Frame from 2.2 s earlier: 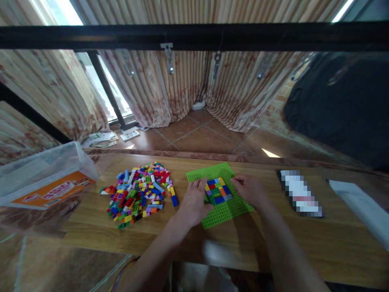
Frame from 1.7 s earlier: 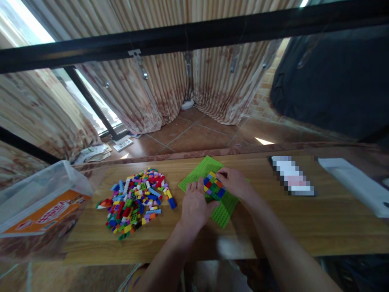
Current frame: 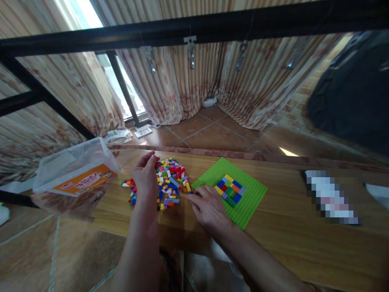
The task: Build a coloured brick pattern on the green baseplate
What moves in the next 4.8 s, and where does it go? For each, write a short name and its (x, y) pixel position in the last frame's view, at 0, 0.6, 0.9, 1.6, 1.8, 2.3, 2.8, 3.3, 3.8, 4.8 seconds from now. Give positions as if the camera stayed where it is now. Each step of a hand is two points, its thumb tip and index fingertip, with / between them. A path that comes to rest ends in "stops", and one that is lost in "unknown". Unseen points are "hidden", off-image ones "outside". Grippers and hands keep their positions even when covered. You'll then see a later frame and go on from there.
grey-blue brick: hidden hidden hidden hidden (177, 173) (219, 181) (241, 187) (238, 188) hidden hidden
left hand: (158, 156)/(157, 153) (126, 160)/(126, 156) (152, 178)/(152, 175) (159, 181)/(160, 179) (181, 176)/(180, 177) (223, 181)/(220, 183) (217, 180)/(218, 180) (220, 183)/(221, 183) stops
right hand: (192, 202)/(186, 199) (195, 200)/(191, 195) (187, 203)/(186, 196) (193, 194)/(190, 193) (200, 187)/(197, 183) (216, 188)/(216, 180) (241, 189)/(242, 186) (233, 196)/(233, 192) (233, 197)/(234, 193) (234, 196)/(238, 194)

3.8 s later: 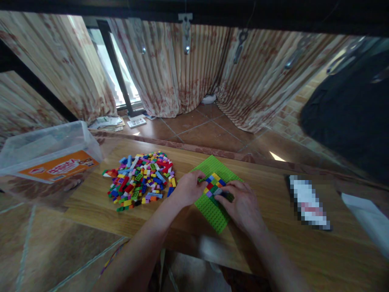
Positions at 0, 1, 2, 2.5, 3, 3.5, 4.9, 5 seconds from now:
left hand: (205, 182)/(206, 180) (205, 184)/(207, 181) (212, 192)/(219, 191) (212, 191)/(220, 191) (212, 192)/(219, 192) (213, 193)/(219, 194) (217, 191)/(220, 195) (216, 195)/(220, 196)
right hand: (217, 196)/(219, 192) (218, 195)/(221, 194) (218, 194)/(221, 193) (218, 194)/(222, 192) (217, 194)/(222, 192) (219, 195)/(221, 193) (226, 195)/(220, 197) (227, 197)/(220, 197)

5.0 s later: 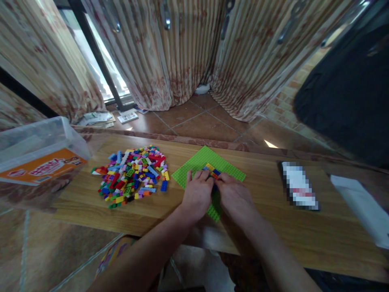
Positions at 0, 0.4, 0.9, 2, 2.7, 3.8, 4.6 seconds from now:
green baseplate with brick pattern: (209, 178) (209, 178) (211, 180) (209, 189) stops
left hand: (210, 185)/(214, 187) (210, 191)/(215, 184) (196, 172)/(200, 164) (207, 189)/(207, 177) (201, 184)/(206, 177) stops
right hand: (221, 187)/(214, 188) (217, 185)/(212, 188) (233, 169)/(227, 166) (220, 178)/(215, 175) (219, 182)/(216, 176) (218, 183)/(214, 177) (209, 187)/(214, 171)

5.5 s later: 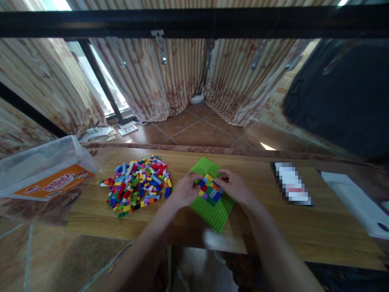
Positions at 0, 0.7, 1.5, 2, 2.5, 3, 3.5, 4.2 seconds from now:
red brick: hidden (109, 185) (109, 185) (113, 180) (116, 174) (178, 178) (187, 180) (183, 177)
small white brick: hidden (103, 187) (103, 187) (125, 182) (149, 176) (178, 169) (185, 172) (182, 181)
small orange brick: hidden hidden (99, 189) (118, 186) (140, 183) (166, 180) (175, 178) hidden
left hand: (197, 186)/(204, 180) (145, 152)/(151, 161) (166, 164)/(162, 170) (111, 184)/(105, 184) (115, 179)/(117, 177) (173, 184)/(176, 181) (182, 183)/(185, 181) (184, 175)/(182, 182)
right hand: (216, 181)/(216, 173) (212, 179)/(213, 178) (210, 176)/(214, 175) (208, 181)/(207, 180) (198, 183)/(199, 184) (175, 173)/(177, 171) (182, 173)/(184, 173) (181, 177)/(179, 172)

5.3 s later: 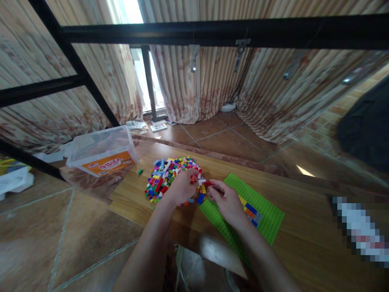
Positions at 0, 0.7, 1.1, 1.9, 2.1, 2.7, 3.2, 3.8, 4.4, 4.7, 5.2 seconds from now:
red brick: (208, 184) (217, 182) (212, 183) (203, 186) (203, 186) (203, 186) hidden hidden hidden hidden hidden
small orange brick: (193, 178) (212, 188) (185, 176) hidden hidden hidden hidden hidden hidden hidden hidden
small lime green brick: hidden hidden hidden hidden hidden hidden (213, 185) (206, 186) (204, 188) (204, 188) hidden
left hand: (196, 185)/(202, 181) (215, 194)/(222, 189) (190, 180)/(193, 176) (178, 181)/(185, 179) (177, 174)/(182, 169) (188, 169)/(191, 171) (211, 181)/(214, 186) (157, 168)/(156, 162) (156, 182)/(159, 177) (160, 178)/(159, 181) (159, 176)/(160, 181)
right hand: (210, 188)/(207, 182) (218, 184)/(212, 185) (210, 187)/(206, 188) (210, 190)/(204, 182) (210, 189)/(204, 181) (210, 186)/(206, 181) (208, 186)/(208, 181) (206, 189)/(206, 183) (204, 190)/(205, 183) (202, 189)/(206, 186) (201, 187)/(202, 185)

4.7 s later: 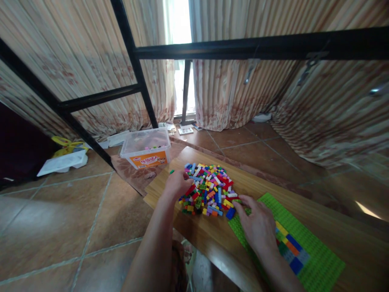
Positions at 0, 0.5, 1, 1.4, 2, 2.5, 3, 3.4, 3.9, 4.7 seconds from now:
small light blue brick: hidden hidden hidden (229, 190) (246, 196) (237, 200) hidden hidden hidden hidden
small yellow brick: hidden hidden hidden (224, 194) (239, 199) (224, 192) hidden hidden hidden hidden
left hand: (192, 181)/(190, 183) (190, 178)/(191, 183) (188, 168)/(187, 178) (229, 183)/(222, 195) (248, 190)/(238, 202) (230, 193)/(226, 195) (194, 166)/(194, 162) (188, 165)/(189, 165) (205, 172)/(207, 172) (222, 180)/(227, 178)
right hand: (235, 202)/(237, 199) (234, 199)/(234, 198) (238, 198)/(235, 197) (236, 201)/(236, 190) (245, 199)/(239, 197) (237, 202)/(235, 198) (234, 203)/(233, 197) (237, 201)/(234, 198) (240, 200)/(236, 196) (239, 200)/(236, 193)

